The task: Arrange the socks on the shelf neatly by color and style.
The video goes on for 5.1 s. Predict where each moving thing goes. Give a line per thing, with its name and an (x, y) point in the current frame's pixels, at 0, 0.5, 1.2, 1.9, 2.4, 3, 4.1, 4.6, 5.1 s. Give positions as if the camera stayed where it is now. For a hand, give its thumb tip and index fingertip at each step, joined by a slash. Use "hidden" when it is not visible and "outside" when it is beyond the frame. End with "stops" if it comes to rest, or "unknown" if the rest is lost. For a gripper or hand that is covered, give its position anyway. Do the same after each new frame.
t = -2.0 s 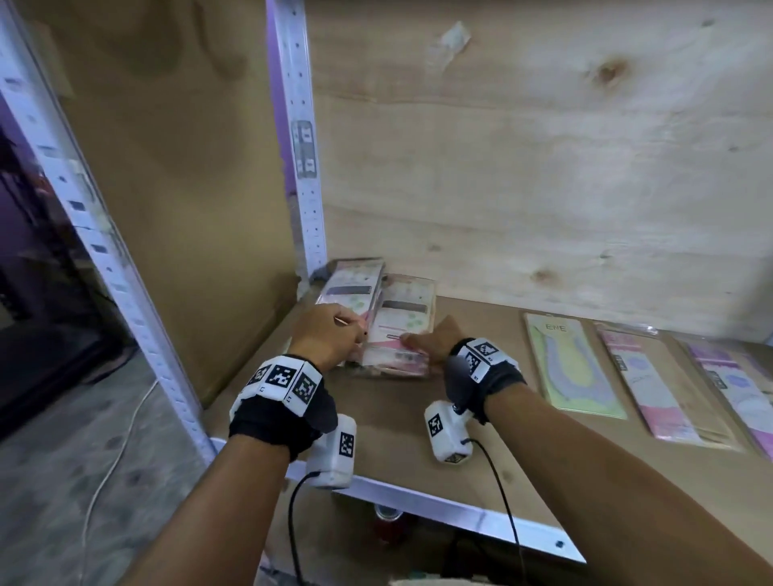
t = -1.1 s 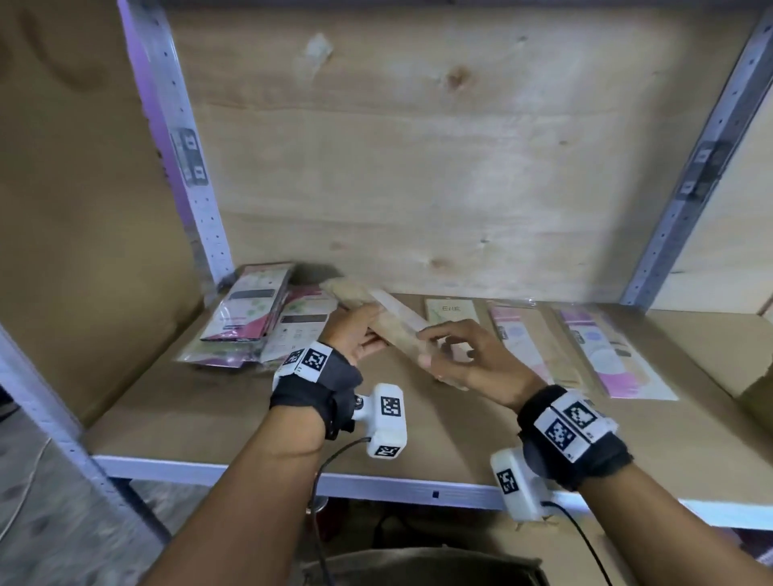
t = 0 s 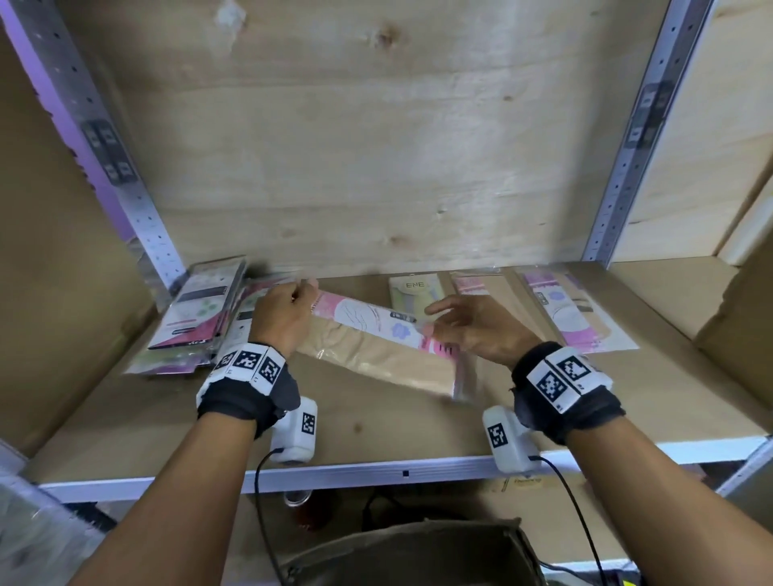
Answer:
beige stocking pack with pink label: (380, 343) (363, 276) (380, 281) (375, 279) (377, 295) (377, 344) (392, 343) (402, 350) (396, 341)
left hand: (306, 280)/(307, 311) (326, 297)/(339, 300) (357, 328)/(355, 332) (360, 321)/(355, 335) (368, 335)/(356, 346) (332, 270)/(324, 277) (315, 265)/(323, 287) (313, 273)/(320, 308) (316, 262)/(324, 285)
right hand: (422, 329)/(425, 316) (375, 329)/(374, 342) (399, 325)/(409, 333) (402, 327)/(408, 329) (413, 332)/(415, 332) (409, 349)/(399, 341) (412, 307)/(432, 335) (417, 311)/(436, 336) (416, 304)/(434, 328)

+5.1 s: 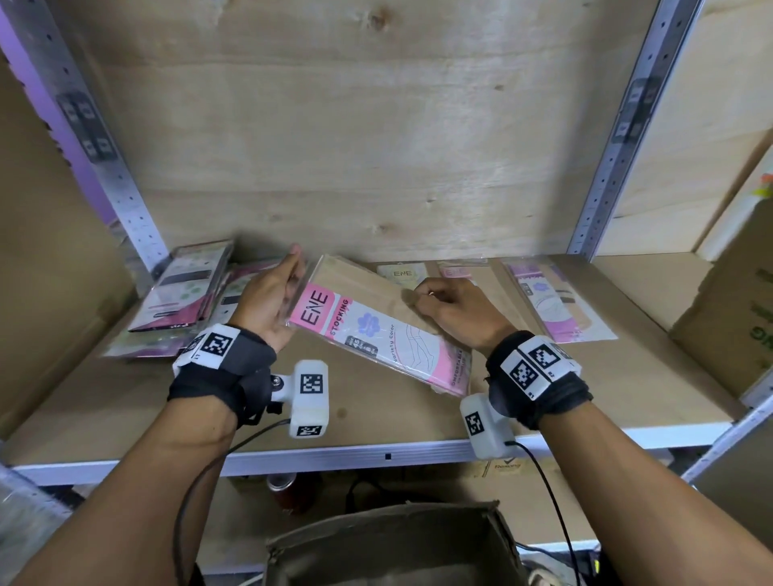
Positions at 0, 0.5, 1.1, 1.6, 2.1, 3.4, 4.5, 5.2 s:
beige stocking pack with pink label: (382, 326) (438, 280) (488, 277) (488, 298) (490, 297) (474, 283) stops
beige stocking pack with pink label: (236, 292) (236, 292) (236, 292) (236, 292) (236, 292) (268, 310) (377, 307) (376, 336)
left hand: (302, 247)/(310, 270) (340, 259)/(370, 274) (470, 311)/(466, 295) (478, 330)/(464, 315) (474, 321)/(466, 310) (219, 294)/(219, 306) (361, 288)/(359, 284) (281, 278)/(286, 298)
right hand: (403, 291)/(420, 314) (474, 279)/(476, 291) (501, 304)/(516, 275) (504, 318)/(510, 301) (505, 307)/(513, 288) (280, 323)/(293, 324) (410, 292)/(417, 306) (409, 317)/(406, 314)

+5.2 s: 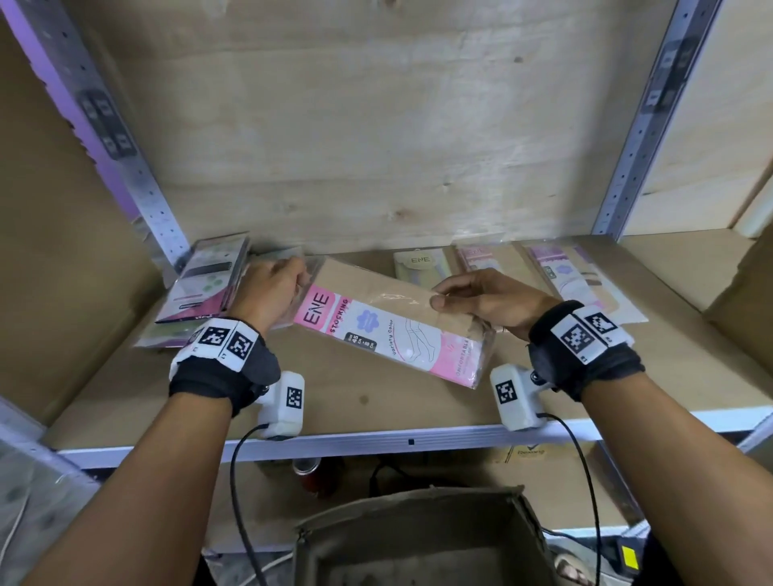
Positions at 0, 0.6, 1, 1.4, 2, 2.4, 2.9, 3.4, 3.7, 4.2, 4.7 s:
beige stocking pack with pink label: (395, 323) (384, 318) (390, 327) (391, 320) (392, 334) (385, 328) (397, 329) (389, 321) (380, 279) (330, 267) (322, 261)
left hand: (300, 267)/(305, 286) (291, 234)/(298, 267) (297, 255)/(293, 286) (308, 236)/(323, 257) (301, 257)/(301, 296) (303, 252)/(328, 263) (309, 250)/(324, 265) (238, 233)/(294, 260) (381, 285)/(383, 288) (345, 273)/(343, 271) (344, 270)/(341, 265)
right hand: (429, 302)/(426, 300) (427, 305)/(418, 303) (435, 310)/(429, 309) (437, 311)/(427, 307) (439, 315)/(431, 313) (432, 313)/(423, 312) (441, 315)/(433, 311) (436, 308)/(431, 307) (415, 283)/(421, 274) (405, 318)/(413, 310) (411, 288)/(395, 286)

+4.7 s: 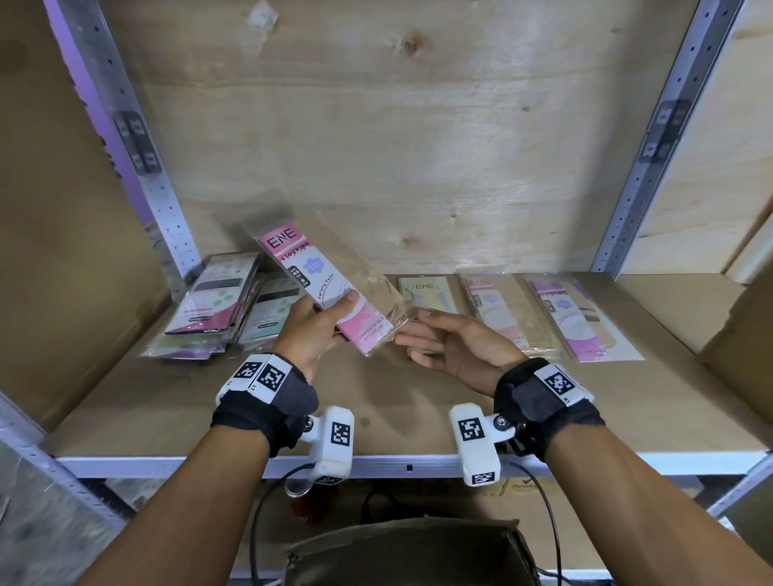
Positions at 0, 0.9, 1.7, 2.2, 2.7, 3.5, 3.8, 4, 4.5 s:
beige stocking pack with pink label: (333, 284) (348, 284) (345, 284) (367, 294) (381, 307) (459, 279) (513, 273) (521, 295) (527, 305)
left hand: (354, 294)/(350, 288) (392, 325)/(379, 304) (383, 319)/(369, 294) (396, 334)/(385, 309) (396, 353)/(398, 332) (449, 326)/(445, 303) (491, 325)/(489, 303) (506, 338)/(495, 319) (502, 344)/(500, 317)
right hand: (418, 315)/(402, 312) (413, 329)/(410, 327) (414, 336)/(419, 332) (422, 327)/(414, 329) (421, 344)/(419, 339) (483, 314)/(488, 316) (533, 308)/(538, 309) (540, 323)/(546, 322) (541, 328)/(538, 311)

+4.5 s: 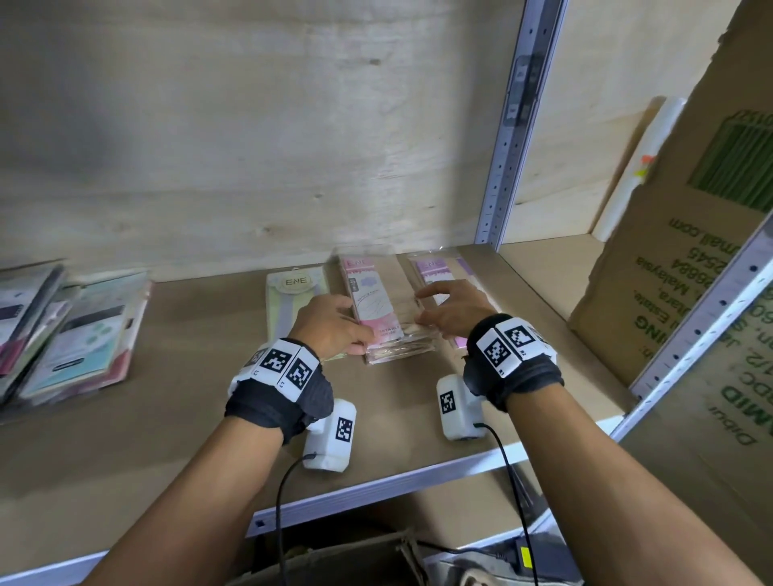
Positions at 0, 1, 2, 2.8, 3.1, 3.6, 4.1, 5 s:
beige stocking pack with pink label: (384, 301) (333, 306) stops
fishnet stocking pack with blue label: (87, 331) (87, 331) (160, 304) (260, 343) (270, 361) (263, 366) (255, 358) (250, 358)
left hand: (376, 342)/(369, 312) (64, 305)/(69, 316) (71, 370)/(84, 307) (177, 305)/(159, 288) (162, 312)/(167, 321) (146, 278)/(146, 341) (137, 264)/(141, 326) (148, 260)/(176, 308)
right hand: (417, 318)/(415, 297) (211, 323)/(212, 326) (153, 294)/(164, 279) (246, 291)/(256, 308) (243, 313)/(258, 331) (230, 317)/(258, 344) (235, 309)/(256, 338) (239, 307)/(257, 337)

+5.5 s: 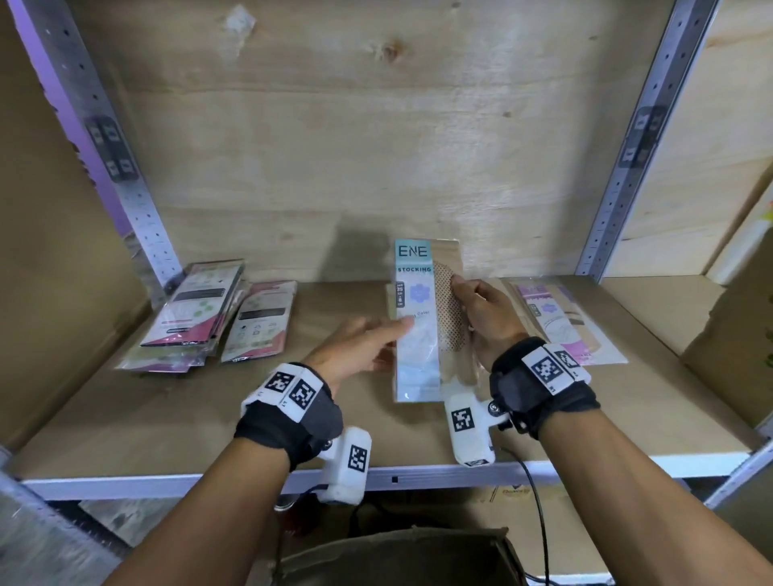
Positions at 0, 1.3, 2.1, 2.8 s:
fishnet stocking pack with blue label: (430, 319) (530, 266) (579, 316) (566, 279)
left hand: (412, 317)/(412, 332) (517, 313)/(514, 304) (565, 344)/(546, 323) (438, 285)/(436, 295)
right hand: (452, 280)/(452, 295) (560, 303)/(567, 299) (608, 348)/(609, 335) (540, 306)/(539, 310)

